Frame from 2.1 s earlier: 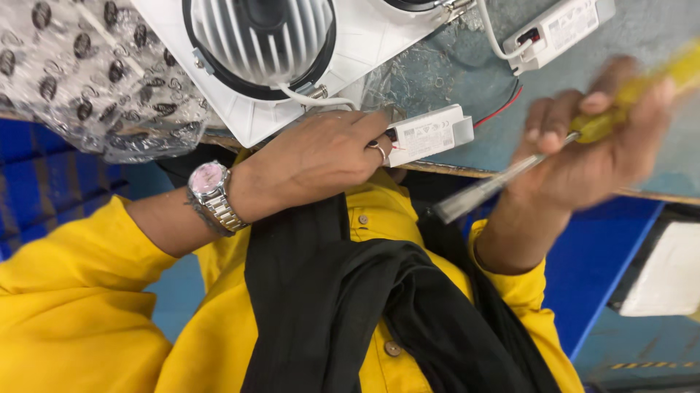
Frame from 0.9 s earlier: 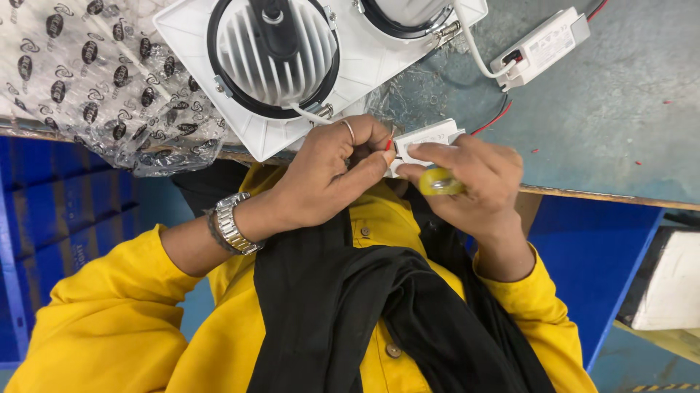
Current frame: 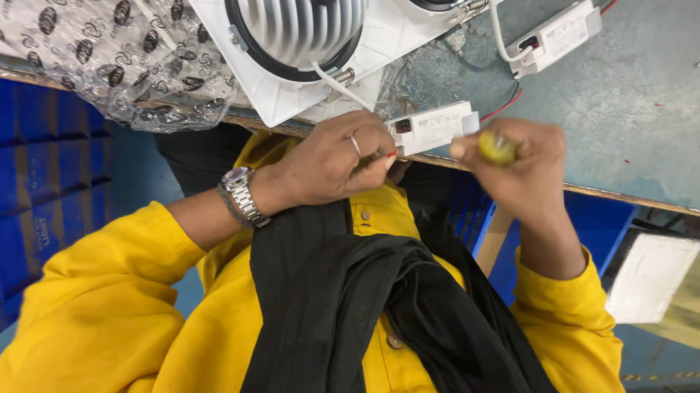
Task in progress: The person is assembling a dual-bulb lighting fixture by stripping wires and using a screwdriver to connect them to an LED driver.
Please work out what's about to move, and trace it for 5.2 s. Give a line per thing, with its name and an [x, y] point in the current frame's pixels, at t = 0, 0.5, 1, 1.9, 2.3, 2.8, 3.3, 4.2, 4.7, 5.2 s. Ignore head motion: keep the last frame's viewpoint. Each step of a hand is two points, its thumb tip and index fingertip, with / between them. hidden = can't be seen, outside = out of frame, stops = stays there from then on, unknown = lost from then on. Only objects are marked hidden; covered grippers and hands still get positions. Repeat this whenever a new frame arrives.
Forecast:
yellow-handled screwdriver: [495, 148] [444, 190] [427, 191] [516, 158] [514, 158] [510, 159] [506, 163] [572, 159] [559, 162] [564, 150]
left hand: [390, 163]/[384, 151] [393, 156]/[384, 150] [393, 159]/[386, 149] [392, 156]/[388, 145] [390, 151]/[384, 141] [390, 152]/[381, 144] [383, 152]/[377, 141] [384, 158]/[386, 137] stops
right hand: [447, 158]/[455, 158] [406, 164]/[425, 148] [409, 158]/[412, 150] [484, 146]/[501, 127] [485, 149]/[508, 128] [480, 151]/[506, 127] [498, 169]/[531, 110] [548, 162]/[658, 164] [522, 160]/[600, 146] [527, 142]/[564, 126]

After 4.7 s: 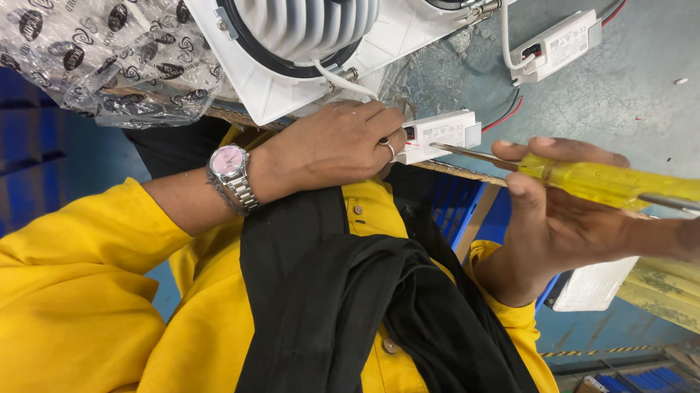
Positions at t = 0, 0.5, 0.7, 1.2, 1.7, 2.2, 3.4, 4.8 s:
yellow-handled screwdriver: [569, 177] [574, 164] [573, 162] [558, 154] [544, 169] [546, 173] [498, 117] [491, 119]
white LED driver box: [439, 135] [439, 135] [439, 135] [439, 135] [439, 135] [439, 135] [430, 146] [426, 147]
left hand: [385, 156]/[390, 134] [388, 158]/[389, 137] [384, 159]/[391, 133] [383, 162]/[393, 132] [382, 157]/[394, 131] [387, 157]/[400, 130] [388, 155]/[397, 140] [400, 153]/[394, 148]
right hand: [529, 170]/[615, 164] [536, 152]/[577, 140] [533, 161]/[584, 149] [502, 144]/[658, 193] [488, 148]/[603, 153] [484, 151]/[544, 143] [534, 89]/[578, 44] [514, 91]/[571, 48]

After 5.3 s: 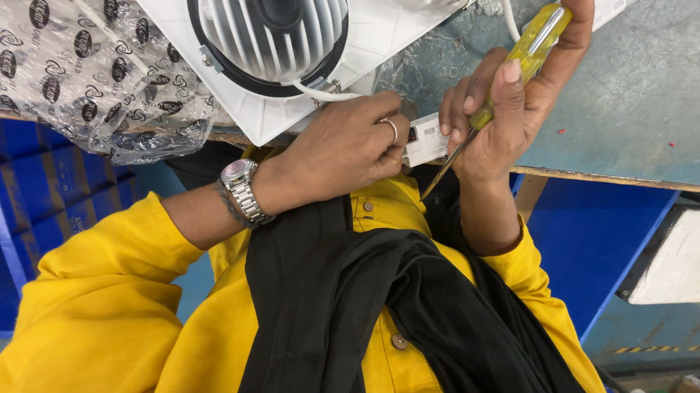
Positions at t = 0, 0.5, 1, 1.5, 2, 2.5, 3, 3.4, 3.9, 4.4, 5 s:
yellow-handled screwdriver: [494, 100] [493, 98] [493, 98] [492, 100] [619, 190] [616, 188] [551, 179] [547, 166] [539, 173] [541, 180] [525, 189]
white LED driver box: [429, 139] [428, 137] [429, 136] [427, 137] [442, 131] [443, 129] [441, 129] [441, 128] [443, 127] [442, 133] [435, 135]
white lamp cable with red and black leads: [338, 97] [337, 96] [335, 95] [333, 100] [334, 100] [334, 95] [334, 97] [334, 97] [335, 97] [332, 106] [327, 107]
left hand: [398, 145]/[392, 137] [399, 144]/[392, 133] [399, 152]/[396, 130] [379, 149]/[385, 126] [393, 148]/[373, 137] [394, 143]/[374, 130] [395, 141]/[368, 131] [396, 140]/[371, 127] [395, 142]/[372, 127] [373, 152]/[363, 146] [380, 152]/[371, 148]
right hand: [514, 67]/[582, 7] [512, 66]/[586, 1] [507, 69]/outside [519, 72]/outside [644, 200]/outside [594, 186]/[682, 172] [517, 172]/[589, 138] [508, 160]/[548, 137] [497, 164]/[533, 140] [496, 167]/[548, 144] [482, 174]/[523, 153]

